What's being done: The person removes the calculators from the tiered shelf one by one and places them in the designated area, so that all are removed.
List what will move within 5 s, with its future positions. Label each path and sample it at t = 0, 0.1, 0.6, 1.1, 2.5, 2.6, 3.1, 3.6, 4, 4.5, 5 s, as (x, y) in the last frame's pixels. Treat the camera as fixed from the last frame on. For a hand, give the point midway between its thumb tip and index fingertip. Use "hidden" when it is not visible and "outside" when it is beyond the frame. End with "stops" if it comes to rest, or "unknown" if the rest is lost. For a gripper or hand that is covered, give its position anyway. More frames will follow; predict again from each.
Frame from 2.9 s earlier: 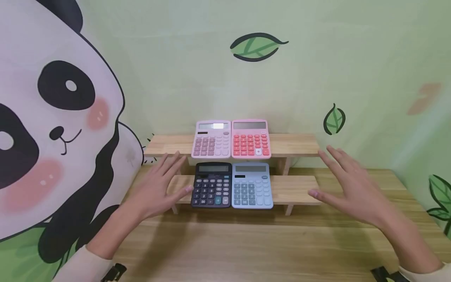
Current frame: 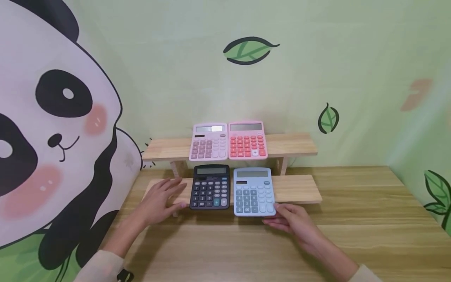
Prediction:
light blue calculator: (254, 191) (255, 191) (258, 196) (257, 196) (333, 156) (340, 156) (339, 166) (338, 175) (337, 180) (336, 184) (336, 185)
right hand: (265, 201) (265, 200) (268, 204) (267, 200) (341, 163) (345, 161) unknown

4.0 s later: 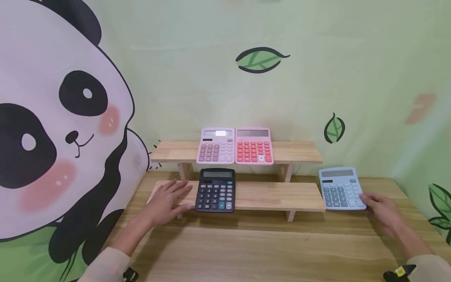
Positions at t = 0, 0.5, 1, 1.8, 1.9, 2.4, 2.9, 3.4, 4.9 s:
right hand: (348, 189) (348, 192) (347, 193) (347, 193) (348, 193) (350, 195) (342, 179) (306, 167) (263, 161)

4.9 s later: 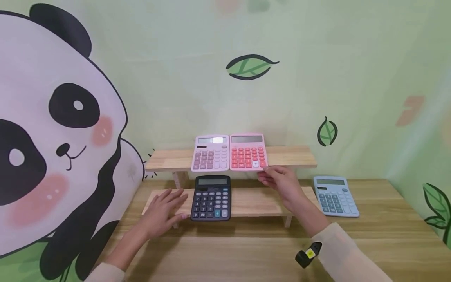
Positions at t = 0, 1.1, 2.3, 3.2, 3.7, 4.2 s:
pink calculator with coral keys: (248, 152) (255, 156) (256, 159) (257, 162) (256, 163) (260, 162)
right hand: (258, 166) (266, 170) (265, 164) (267, 164) (267, 165) (271, 163)

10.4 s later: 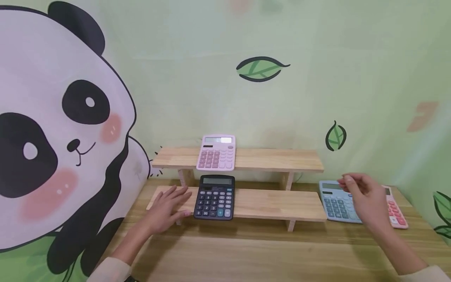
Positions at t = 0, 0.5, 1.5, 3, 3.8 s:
right hand: (333, 174) (276, 171) (248, 169) (228, 169) (226, 169)

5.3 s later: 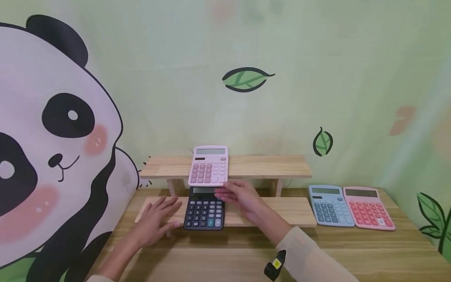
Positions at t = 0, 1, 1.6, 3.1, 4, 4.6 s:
pale lilac-pink calculator: (209, 166) (210, 167) (210, 168) (234, 160) (302, 157) (337, 167)
right hand: (219, 180) (219, 179) (222, 175) (248, 166) (309, 165) (343, 174)

